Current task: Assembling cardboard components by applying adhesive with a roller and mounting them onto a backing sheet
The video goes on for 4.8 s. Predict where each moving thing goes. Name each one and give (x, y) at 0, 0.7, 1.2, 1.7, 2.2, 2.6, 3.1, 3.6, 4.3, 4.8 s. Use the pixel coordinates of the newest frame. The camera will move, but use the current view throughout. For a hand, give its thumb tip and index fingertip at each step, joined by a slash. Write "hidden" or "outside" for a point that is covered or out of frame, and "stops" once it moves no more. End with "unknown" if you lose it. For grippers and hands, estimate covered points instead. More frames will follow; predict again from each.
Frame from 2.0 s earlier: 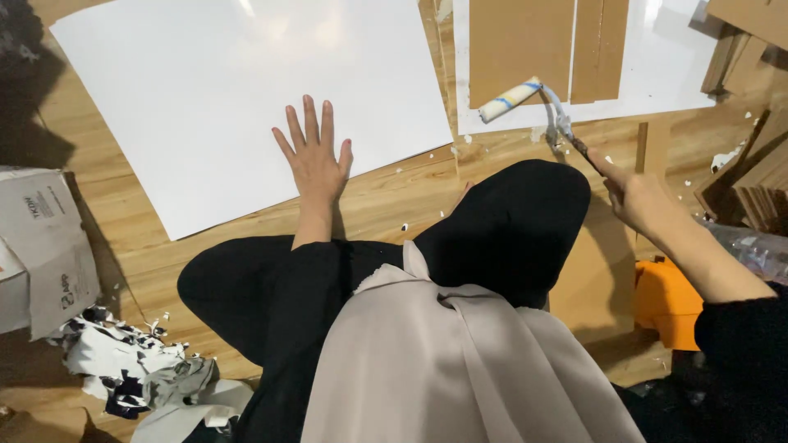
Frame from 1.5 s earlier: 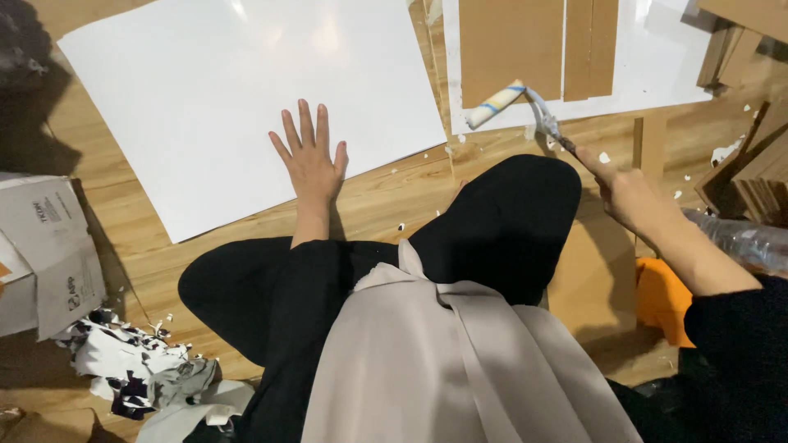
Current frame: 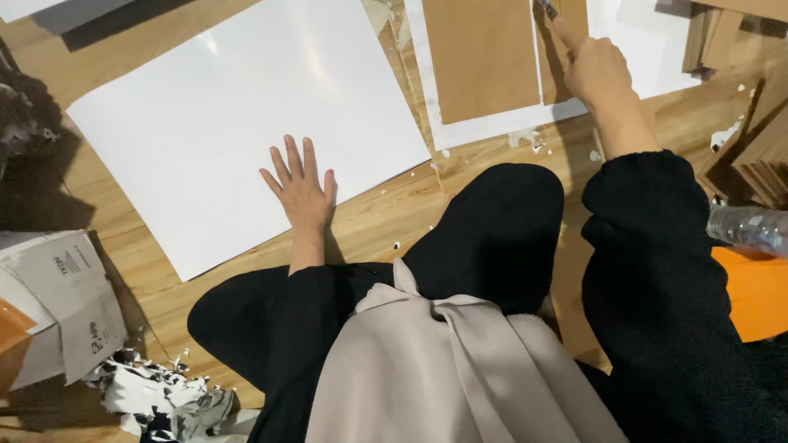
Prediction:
glue roller with blue handle: (550, 12) (490, 30) (609, 40) (623, 119) (627, 128) (631, 135) (640, 163) (668, 2) outside outside
right hand: (578, 59)/(558, 24) (539, 84)/(504, 41) (637, 94)/(617, 51) (651, 177)/(630, 132) (638, 47)/(611, 19) (659, 187)/(635, 148) (669, 211)/(645, 171) (653, 42)/outside outside outside

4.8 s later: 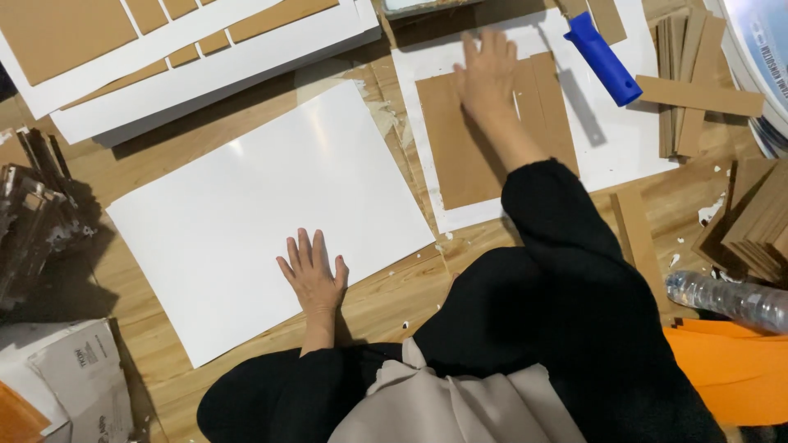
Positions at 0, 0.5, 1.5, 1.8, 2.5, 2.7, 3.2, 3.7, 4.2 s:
left hand: (337, 257)/(317, 232) (338, 257)/(315, 236) (439, 187)/(431, 187) (450, 184)/(418, 176) (449, 191)/(413, 178) (438, 181)/(411, 176) (426, 181)/(413, 176) (451, 191)/(428, 178) (437, 181)/(431, 176)
right hand: (465, 62)/(471, 33) (507, 164)/(517, 148) (516, 185)/(516, 181) (517, 181)/(516, 179) stops

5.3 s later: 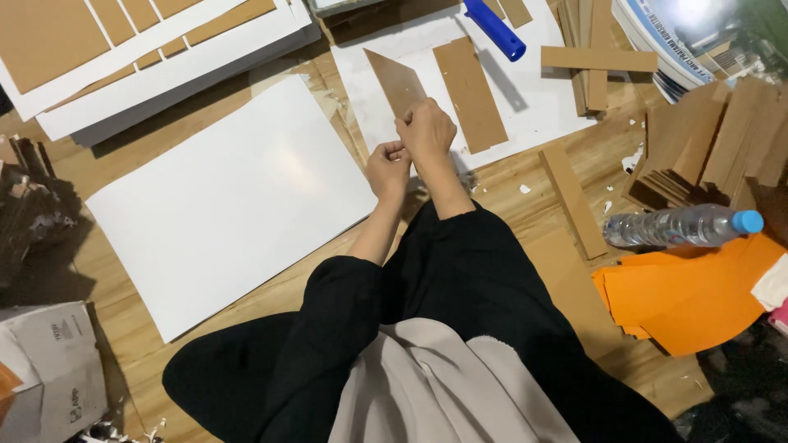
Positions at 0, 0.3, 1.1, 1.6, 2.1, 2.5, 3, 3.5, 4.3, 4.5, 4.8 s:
wide brown cardboard panel: (399, 91) (398, 93) (430, 82) (379, 96) (373, 99) (369, 101) (366, 96) (406, 109) (410, 112) (408, 109) (398, 94)
left hand: (406, 152)/(401, 147) (413, 157)/(410, 152) (163, 301)/(150, 314) (172, 294)/(164, 303) (225, 271)/(161, 260) (267, 274)/(250, 242) (266, 272)/(252, 243) (267, 275)/(251, 248) (367, 217)/(353, 182) (365, 216)/(356, 189) (365, 215)/(357, 192)
right hand: (400, 121)/(408, 124) (412, 116)/(417, 114) (471, 79)/(471, 87) (430, 119)/(434, 126) (421, 118)/(428, 126) (418, 118)/(426, 129) (418, 116)/(427, 127) (445, 112)/(447, 120) (445, 109)/(444, 110) stops

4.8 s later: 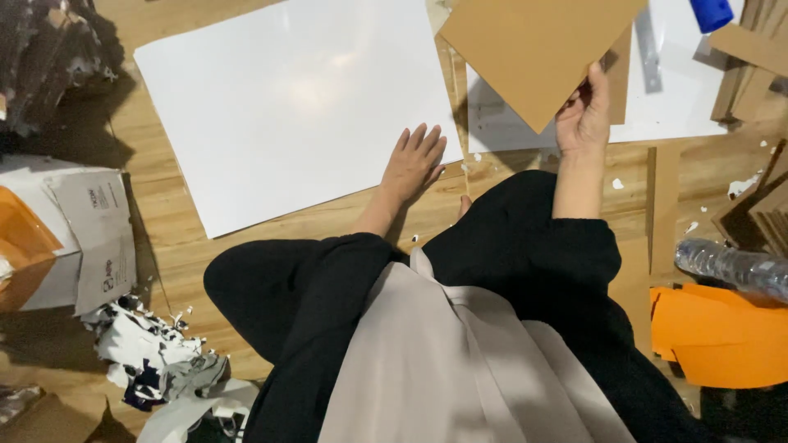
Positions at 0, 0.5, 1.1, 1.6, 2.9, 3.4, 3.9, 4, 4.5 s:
wide brown cardboard panel: (542, 34) (546, 2) (520, 24) (514, 41) (258, 110) (233, 132) stops
large glossy white backing sheet: (299, 108) (299, 108) (308, 100) (310, 102) (272, 118) stops
left hand: (444, 166)/(445, 138) (366, 151)/(351, 119) (219, 189)/(190, 181) (223, 193)/(194, 175) (207, 171)/(206, 163) (188, 170)/(198, 166) (198, 163)/(197, 161) (196, 163)/(196, 160) (191, 163)/(192, 162)
right hand: (594, 65)/(588, 66) (580, 66)/(576, 82) (561, 77)/(560, 85) (552, 93)/(552, 100) (311, 125)/(317, 126) (285, 126)/(290, 133) stops

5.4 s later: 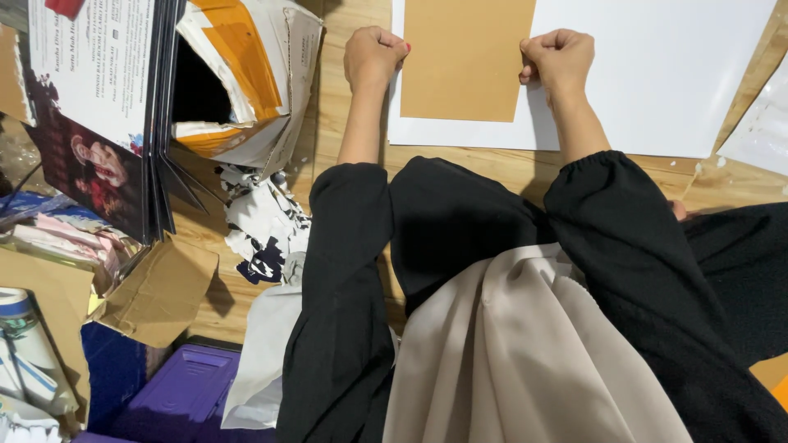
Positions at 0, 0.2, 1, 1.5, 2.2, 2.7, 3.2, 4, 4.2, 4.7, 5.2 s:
left hand: (403, 48)/(403, 52) (403, 49)/(402, 52) (405, 49)/(404, 54) (403, 51)/(403, 55) (405, 50)/(403, 54) (405, 52)/(404, 56) (403, 53)/(404, 58) (398, 49)/(382, 38) (385, 38)/(359, 29) (399, 83)/(396, 81) (426, 105)/(417, 107)
right hand: (521, 44)/(536, 53) (521, 43)/(534, 53) (522, 45)/(535, 55) (522, 44)/(536, 56) (522, 43)/(536, 57) (522, 45)/(536, 60) (522, 44)/(537, 59) (555, 64)/(548, 54) (647, 112)/(634, 99) outside (745, 170)/(742, 148)

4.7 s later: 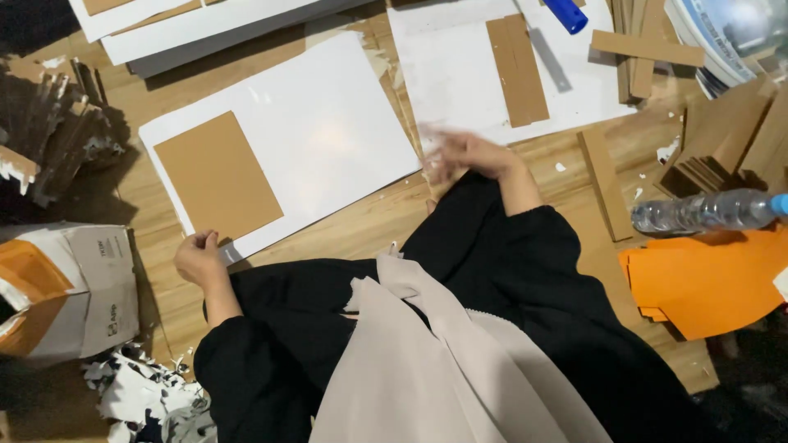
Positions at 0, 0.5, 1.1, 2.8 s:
left hand: (213, 236)/(208, 235) (230, 238)/(221, 242) (233, 241)/(232, 240) (502, 292)/(544, 333)
right hand: (447, 144)/(437, 115) (419, 165)/(419, 155) (419, 173)/(421, 160) (783, 219)/(785, 172)

